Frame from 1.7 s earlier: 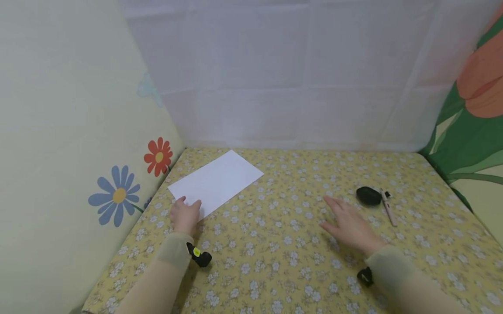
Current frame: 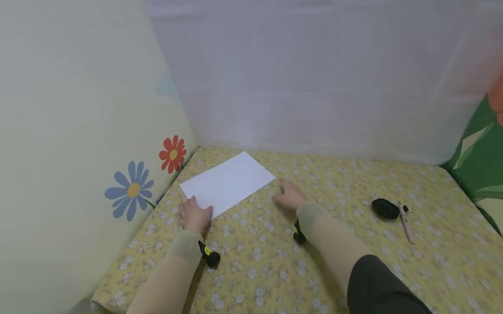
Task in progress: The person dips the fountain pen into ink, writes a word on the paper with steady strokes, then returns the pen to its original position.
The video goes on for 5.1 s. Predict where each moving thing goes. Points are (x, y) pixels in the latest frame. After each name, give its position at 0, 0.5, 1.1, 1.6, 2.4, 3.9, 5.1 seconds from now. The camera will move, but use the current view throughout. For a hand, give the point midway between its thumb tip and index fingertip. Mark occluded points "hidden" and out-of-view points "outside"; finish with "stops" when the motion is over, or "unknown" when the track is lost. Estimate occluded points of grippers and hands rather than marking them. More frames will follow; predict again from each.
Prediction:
white sheet of paper: (227, 184) (234, 186) (250, 191) (269, 195) (268, 194) (299, 205) (313, 214)
left hand: (193, 202) (196, 200) (211, 201) (232, 203) (231, 202) (258, 208) (271, 217)
right hand: (267, 187) (266, 186) (280, 194) (302, 205) (305, 197) (337, 216) (354, 236)

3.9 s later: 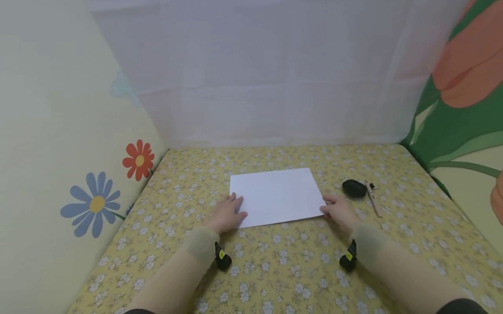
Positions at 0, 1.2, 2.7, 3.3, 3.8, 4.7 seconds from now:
white sheet of paper: (276, 197) (290, 204) stops
left hand: (236, 205) (250, 212) unknown
right hand: (313, 203) (330, 220) (345, 215) (361, 193) (367, 198) (366, 202)

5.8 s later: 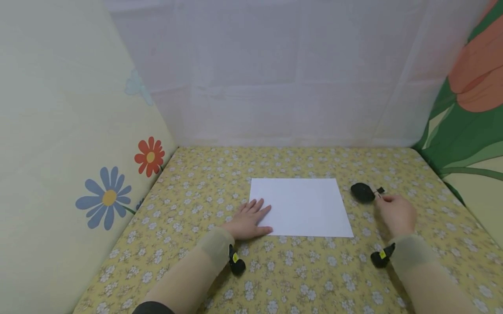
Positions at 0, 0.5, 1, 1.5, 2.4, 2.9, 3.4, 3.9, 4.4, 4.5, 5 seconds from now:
pink fountain pen: (382, 199) (380, 197) (379, 197) (379, 199) (378, 196) (379, 192) (374, 186) (360, 187) (338, 187) (337, 187) (322, 188)
right hand: (370, 200) (368, 200) (368, 200) (367, 201) (368, 196) (367, 188) (361, 181) (349, 184) (326, 183) (323, 185) (306, 184)

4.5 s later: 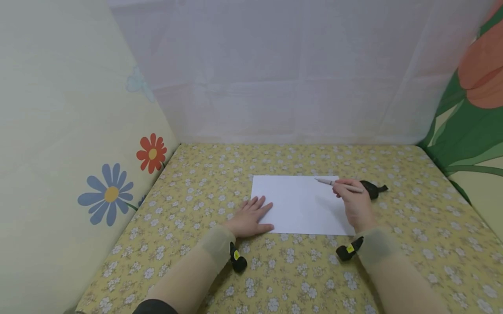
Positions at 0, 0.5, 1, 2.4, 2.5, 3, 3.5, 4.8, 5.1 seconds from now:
pink fountain pen: (339, 185) (324, 186) (314, 187) (309, 190) (308, 191) (306, 193) (305, 194) (316, 194) (318, 194)
right hand: (325, 183) (308, 182) (297, 185) (292, 189) (291, 190) (287, 193) (287, 195) (299, 194) (302, 194)

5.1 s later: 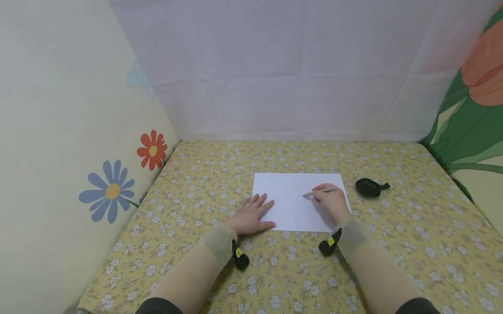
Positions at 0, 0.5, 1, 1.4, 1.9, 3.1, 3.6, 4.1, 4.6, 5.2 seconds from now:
pink fountain pen: (321, 192) (322, 192) (325, 192) (325, 190) (316, 188) (313, 188) (313, 190) (313, 193) (313, 197) (312, 202)
right hand: (304, 192) (304, 192) (310, 192) (308, 189) (299, 187) (295, 188) (297, 190) (298, 193) (297, 197) (295, 202)

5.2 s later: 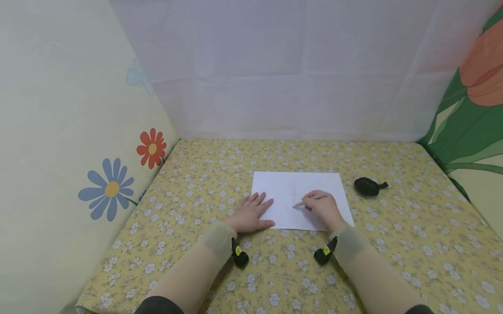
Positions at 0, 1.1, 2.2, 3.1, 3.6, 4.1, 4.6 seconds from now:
pink fountain pen: (310, 201) (312, 199) (313, 194) (317, 200) (320, 203) (323, 206) (324, 208)
right hand: (294, 201) (294, 197) (296, 194) (302, 200) (304, 203) (307, 206) (308, 206)

